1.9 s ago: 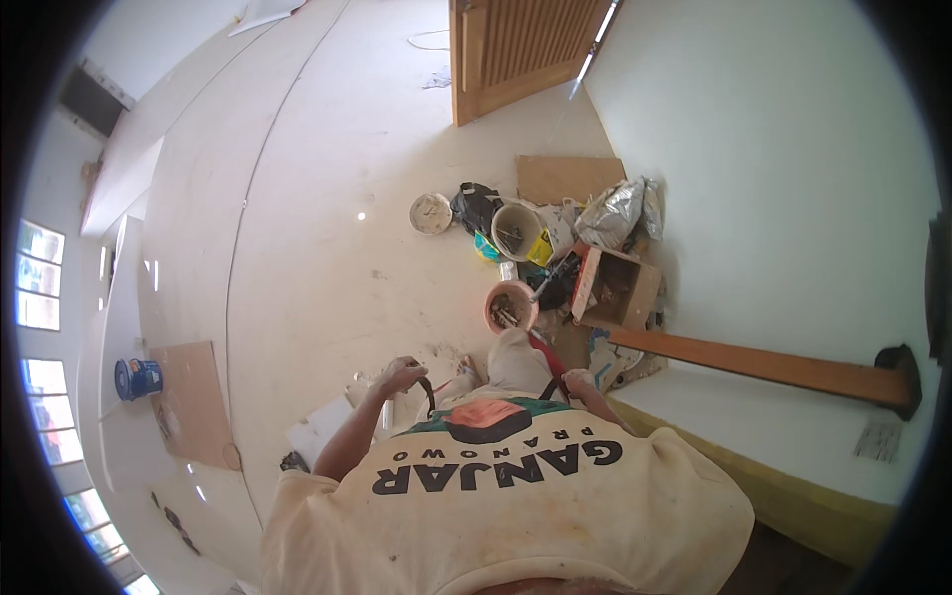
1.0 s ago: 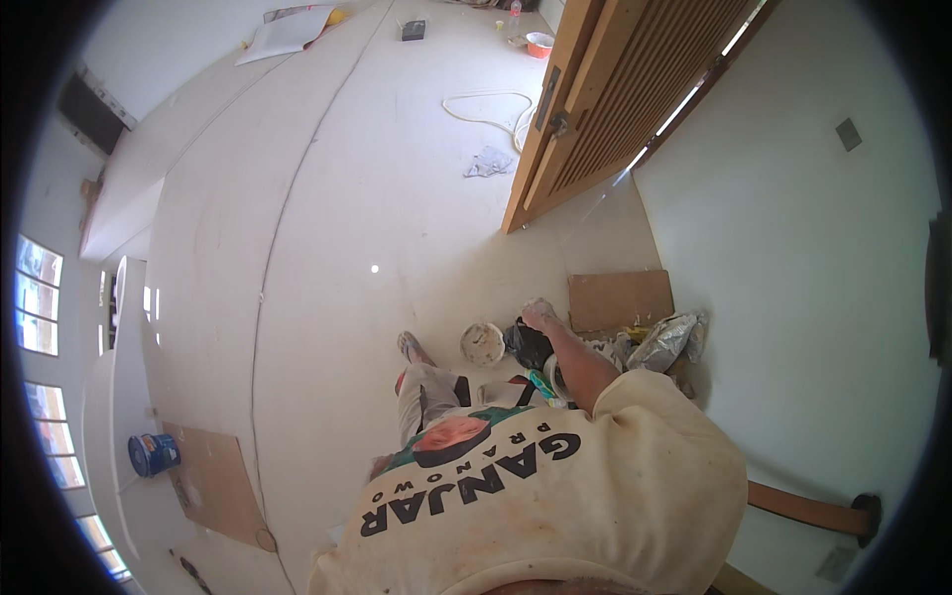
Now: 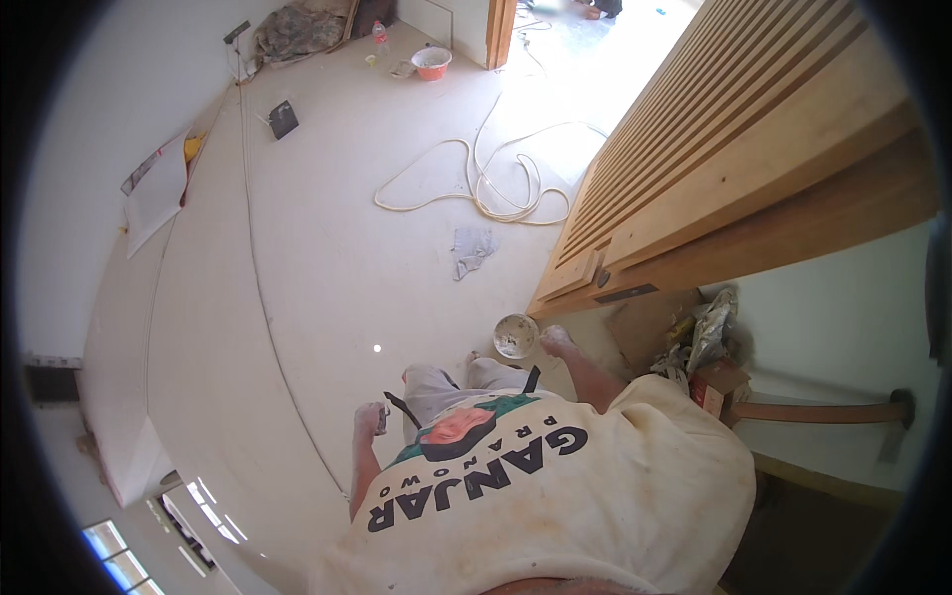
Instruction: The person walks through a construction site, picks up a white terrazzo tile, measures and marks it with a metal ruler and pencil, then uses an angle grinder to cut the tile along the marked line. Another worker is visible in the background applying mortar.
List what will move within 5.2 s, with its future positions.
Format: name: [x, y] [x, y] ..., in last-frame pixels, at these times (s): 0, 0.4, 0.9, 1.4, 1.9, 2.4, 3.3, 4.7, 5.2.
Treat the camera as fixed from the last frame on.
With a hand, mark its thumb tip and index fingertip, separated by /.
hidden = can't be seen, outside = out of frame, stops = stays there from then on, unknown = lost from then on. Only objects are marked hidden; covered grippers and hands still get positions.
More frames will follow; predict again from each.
small tape measure with strap: [381, 419] hidden hidden hidden [425, 51] [463, 42] hidden hidden hidden
left hand: [380, 403]/[383, 410] [333, 351]/[332, 359] [331, 178]/[330, 180] [382, 151]/[378, 154] [437, 47]/[429, 52] [475, 42]/[466, 44] [511, 14]/[507, 18] [581, 73]/[582, 78] [579, 79]/[586, 83]
right hand: [541, 342]/[542, 344] [494, 264]/[494, 271] [512, 270]/[512, 275] [546, 125]/[545, 131] [560, 116]/[555, 118] [581, 88]/[580, 92] [590, 43]/[590, 48] unknown

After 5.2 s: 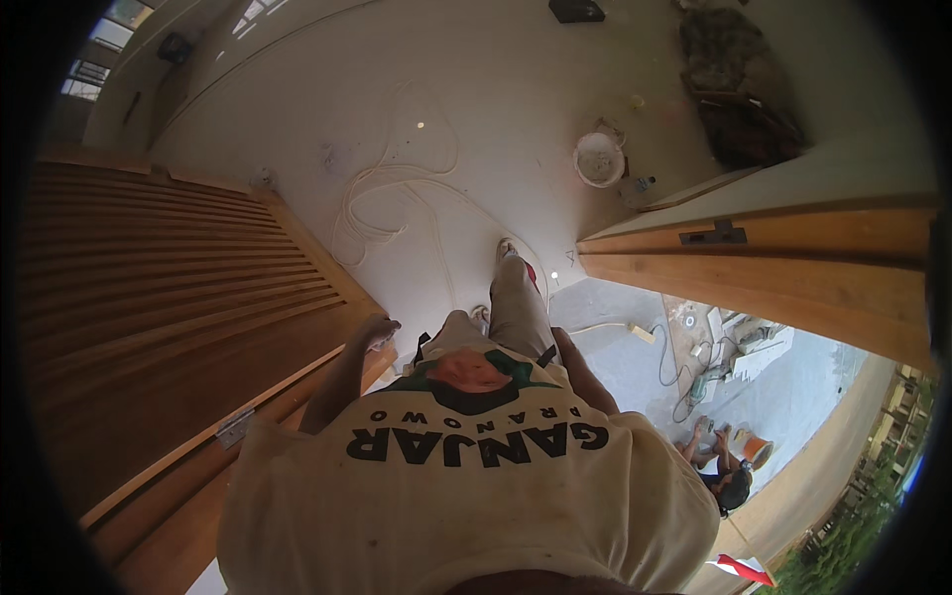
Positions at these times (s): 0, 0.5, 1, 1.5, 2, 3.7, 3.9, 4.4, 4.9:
left hand: [396, 328]/[390, 336] [392, 298]/[393, 309] [363, 241]/[366, 257] [288, 153]/[294, 167] [265, 145]/[273, 154] [151, 260]/[157, 260] [141, 278]/[145, 278] [124, 314]/[125, 310] [115, 378]/[117, 375]

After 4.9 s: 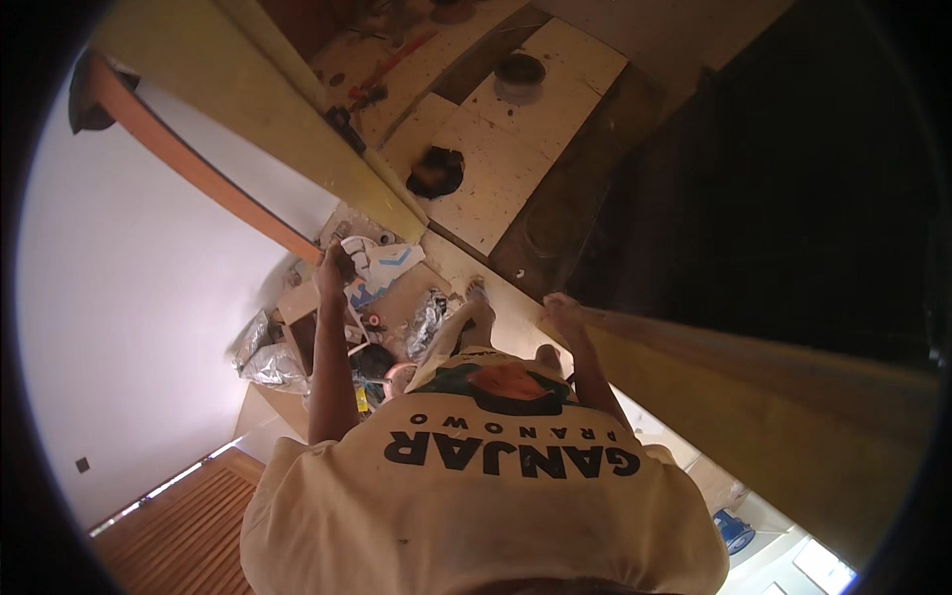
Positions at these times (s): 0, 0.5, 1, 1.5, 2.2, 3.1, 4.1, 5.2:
small tape measure with strap: [341, 265] [336, 197] [333, 200] [317, 232] [325, 238] hidden hidden [372, 115]
left hand: [335, 241]/[344, 246] [334, 169]/[324, 184] [325, 178]/[319, 195] [304, 208]/[303, 236] [317, 219]/[311, 237] [345, 240]/[334, 265] [412, 212]/[415, 229] [379, 104]/[376, 119]
right hand: [547, 300]/[542, 299] [569, 330]/[570, 329] [578, 233]/[579, 238] [595, 230]/[600, 233] [592, 214]/[591, 218] [567, 189]/[573, 196] [556, 134]/[559, 140] [497, 34]/[500, 40]

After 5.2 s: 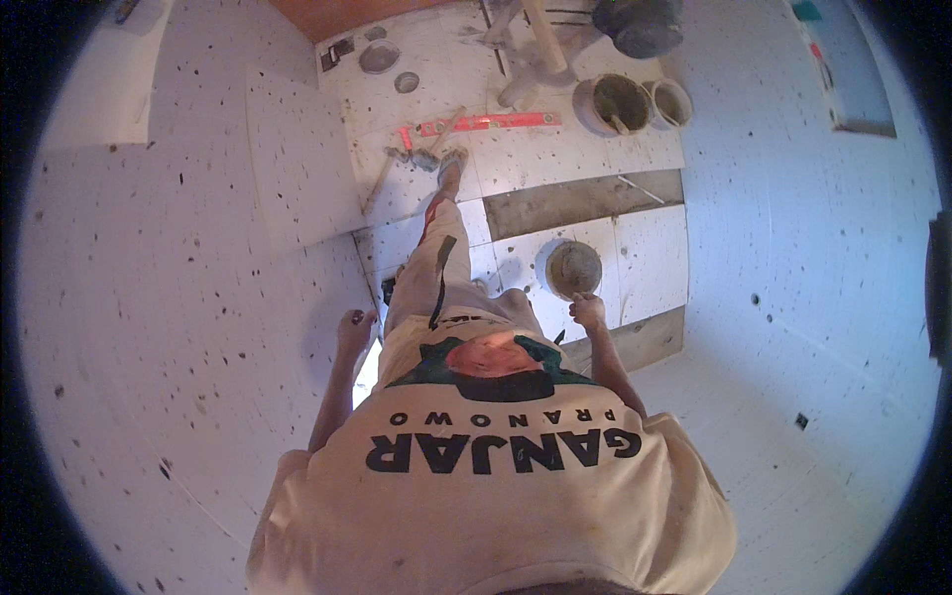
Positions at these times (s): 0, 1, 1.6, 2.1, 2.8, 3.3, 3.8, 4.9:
small tape measure with strap: [359, 318] [358, 222] [352, 232] [337, 217] [340, 220] [366, 202] [437, 180] hidden
left hand: [372, 314]/[363, 316] [375, 208]/[369, 225] [371, 219]/[361, 234] [354, 205]/[344, 219] [355, 207]/[347, 222] [383, 184]/[378, 203] [456, 156]/[445, 183] [533, 216]/[545, 231]
right hand: [573, 294]/[569, 297] [603, 207]/[606, 206] [589, 168]/[591, 173] [584, 145]/[586, 152] [582, 137]/[585, 145] [587, 120]/[588, 121] [573, 68]/[575, 70] [504, 19]/[512, 23]

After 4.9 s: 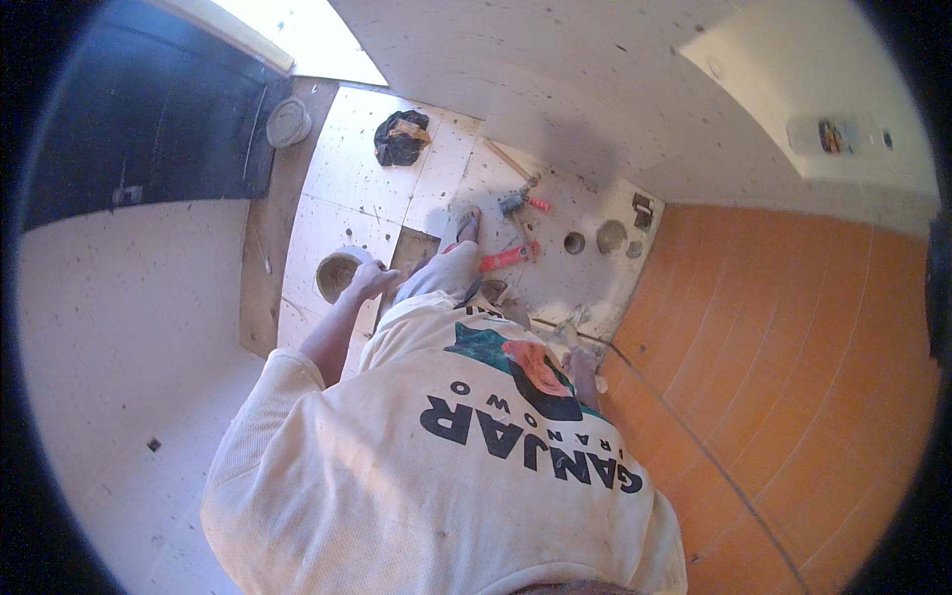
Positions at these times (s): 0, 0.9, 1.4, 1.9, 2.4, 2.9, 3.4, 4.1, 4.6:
black plastic bag: [402, 138] [402, 138] [402, 138] [402, 138] [402, 138] [404, 139] [422, 159] [435, 132] [435, 132]
dark pencil: hidden hidden hidden hidden hidden hidden [368, 171] [380, 174] [395, 171]
left hand: [400, 273]/[385, 276] [410, 255]/[408, 267] [448, 242]/[448, 259] [485, 297]/[495, 305] [492, 274]/[502, 273] [468, 257]/[476, 257] [497, 293]/[504, 295] [460, 256]/[451, 265] [452, 241]/[443, 252]
right hand: [573, 347]/[567, 350] [583, 172]/[585, 178] [509, 121]/[513, 124] [571, 183]/[578, 182] [485, 153]/[494, 146] [413, 148]/[413, 139] [425, 123]/[421, 121] [404, 170]/[400, 169] [414, 172]/[415, 170]

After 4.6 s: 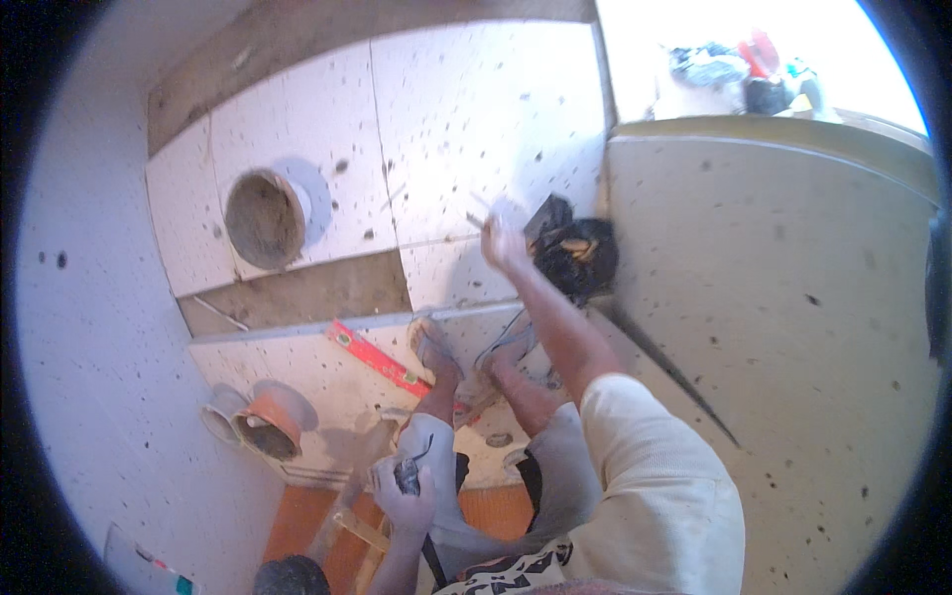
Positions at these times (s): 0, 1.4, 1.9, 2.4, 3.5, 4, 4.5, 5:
dark pencil: [478, 223] outside hidden hidden hidden hidden hidden [899, 175]
small tape measure with strap: [406, 476] outside hidden hidden hidden hidden hidden hidden
left hand: [426, 469]/[401, 463] outside unknown
right hand: [486, 226]/[491, 222] [762, 19]/[755, 35] outside/[793, 9] unknown

